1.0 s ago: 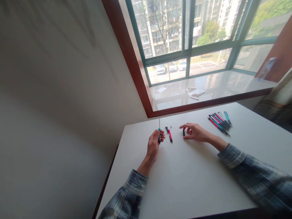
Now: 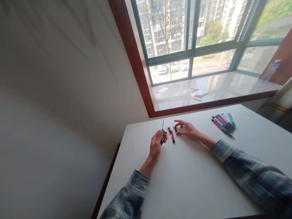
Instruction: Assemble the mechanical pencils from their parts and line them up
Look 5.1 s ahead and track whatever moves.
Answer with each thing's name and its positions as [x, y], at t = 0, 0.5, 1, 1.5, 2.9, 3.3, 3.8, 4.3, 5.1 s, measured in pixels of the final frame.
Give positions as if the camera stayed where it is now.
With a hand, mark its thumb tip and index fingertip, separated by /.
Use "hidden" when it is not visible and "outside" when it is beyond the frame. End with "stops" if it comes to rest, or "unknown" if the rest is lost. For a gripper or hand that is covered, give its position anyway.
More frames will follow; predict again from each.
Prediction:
teal pencil barrel: [162, 136] [162, 136] [162, 136] [164, 137] [160, 137] [156, 135] [159, 136] stops
thin inner lead tube: [163, 123] [163, 124] [163, 124] [163, 124] [171, 124] [165, 124] [169, 125] [170, 124] [189, 140]
left hand: [163, 130]/[167, 134] [163, 131]/[167, 134] [162, 131]/[167, 134] [165, 132]/[167, 130] [169, 134]/[168, 138] [166, 132]/[165, 133] [168, 133]/[167, 134] [169, 133]/[168, 136] [166, 133]/[165, 135]
right hand: [177, 134]/[174, 121] [177, 134]/[174, 123] [176, 133]/[174, 122] [171, 126]/[169, 124] [176, 118]/[175, 119] [168, 136]/[169, 137] [167, 137]/[168, 137] [169, 128]/[169, 130] [193, 147]/[192, 149]

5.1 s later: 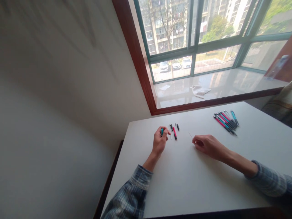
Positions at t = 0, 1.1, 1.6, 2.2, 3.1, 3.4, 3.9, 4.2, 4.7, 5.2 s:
thin inner lead tube: [191, 136] [192, 141] [188, 142] [179, 137] [177, 134] stops
left hand: [168, 129]/[167, 132] [168, 130]/[167, 132] [168, 130]/[167, 133] [168, 129]/[167, 133] [169, 130]/[168, 133] [169, 130]/[168, 134] [169, 129]/[168, 133] [169, 130]/[168, 133] [169, 130]/[168, 133] [177, 133]/[175, 136]
right hand: [195, 144]/[193, 145] [198, 152]/[197, 154] [195, 154]/[193, 158] [185, 147]/[182, 149] [180, 140]/[177, 141] [180, 138]/[177, 140] [179, 138]/[177, 139] [179, 138]/[176, 139] [181, 132]/[178, 131] [178, 140]/[175, 134]

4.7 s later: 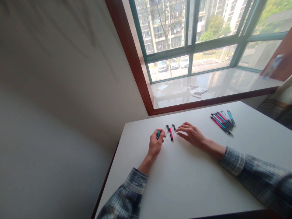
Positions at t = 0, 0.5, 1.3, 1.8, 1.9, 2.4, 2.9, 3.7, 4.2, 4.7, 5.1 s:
teal pencil barrel: [159, 134] [163, 137] [162, 136] [162, 135] [162, 135] [161, 135] [162, 133] [171, 128] [178, 120] [180, 129] [179, 130]
left hand: [166, 131]/[165, 134] [173, 135]/[172, 138] [172, 133]/[171, 134] [171, 133]/[170, 133] [171, 133]/[170, 134] [163, 130]/[165, 129] [162, 129]/[162, 125] [169, 134]/[168, 133] [166, 133]/[164, 133] stops
right hand: [178, 134]/[175, 133] [174, 142]/[172, 136] [175, 135]/[173, 130] [175, 128]/[172, 121] [175, 128]/[172, 121] [177, 126]/[174, 124] [170, 143]/[170, 139] [173, 126]/[172, 122] [179, 121]/[179, 120] [182, 135]/[180, 133] [183, 132]/[179, 132]

